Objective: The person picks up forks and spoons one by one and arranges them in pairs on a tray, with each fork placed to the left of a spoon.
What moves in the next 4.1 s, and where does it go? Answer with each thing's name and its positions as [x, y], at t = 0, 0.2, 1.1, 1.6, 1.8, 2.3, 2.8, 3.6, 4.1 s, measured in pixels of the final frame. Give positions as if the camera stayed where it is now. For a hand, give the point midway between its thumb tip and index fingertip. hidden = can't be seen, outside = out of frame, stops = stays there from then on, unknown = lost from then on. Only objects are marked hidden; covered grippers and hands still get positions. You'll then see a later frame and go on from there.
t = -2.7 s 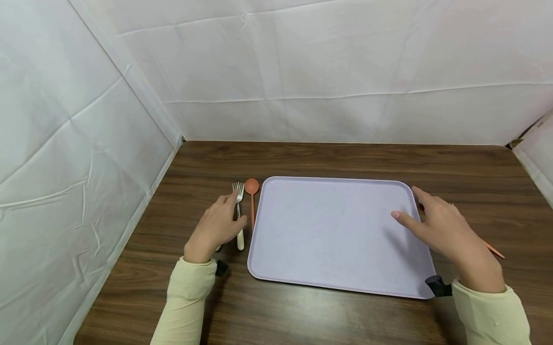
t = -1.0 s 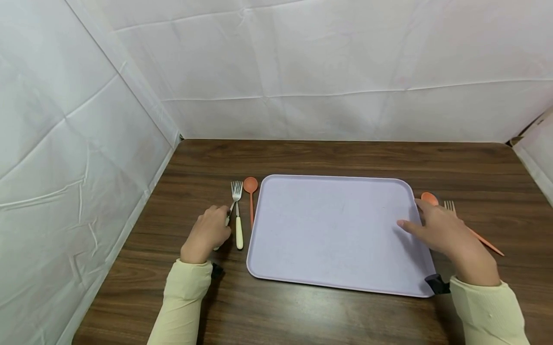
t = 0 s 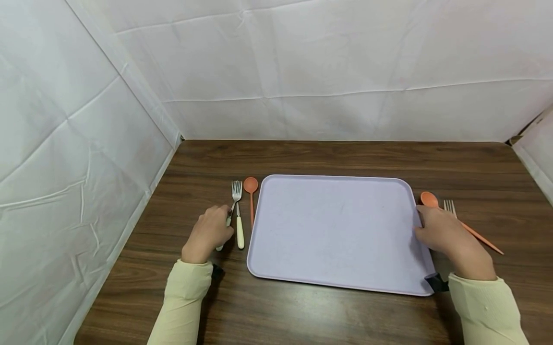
green-handled fork: [229, 217] [230, 216] [235, 216] [241, 216] [244, 216] [250, 215] [254, 215] [261, 217] [264, 218]
left hand: [234, 218] [234, 217] [239, 218] [245, 219] [248, 217] [253, 219] [256, 222] [262, 223] [265, 226]

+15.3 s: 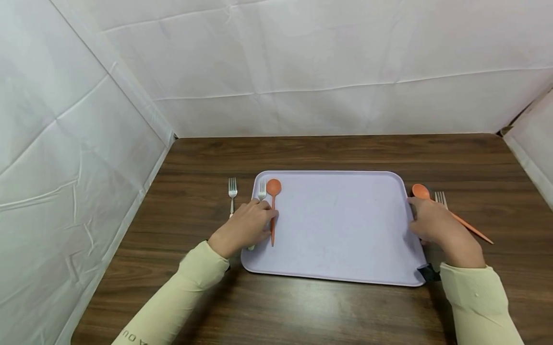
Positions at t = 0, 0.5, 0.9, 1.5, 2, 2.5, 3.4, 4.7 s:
left hand: [274, 223] [275, 217] [269, 214] [264, 213] [259, 212] [253, 211] [245, 212] [240, 213]

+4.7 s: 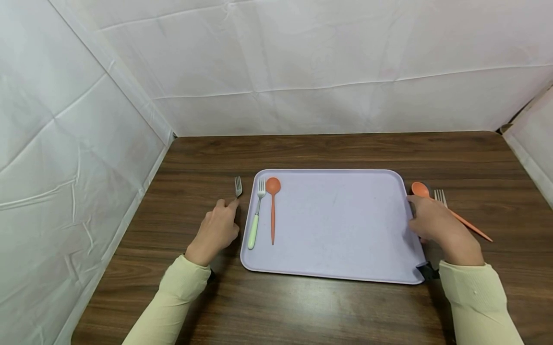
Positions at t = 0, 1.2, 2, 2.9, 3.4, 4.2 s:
cream-handled fork: [230, 211] [239, 206] [250, 205] [257, 204] [262, 203] hidden
left hand: [239, 211] [246, 206] [253, 208] [260, 207] [264, 209] unknown

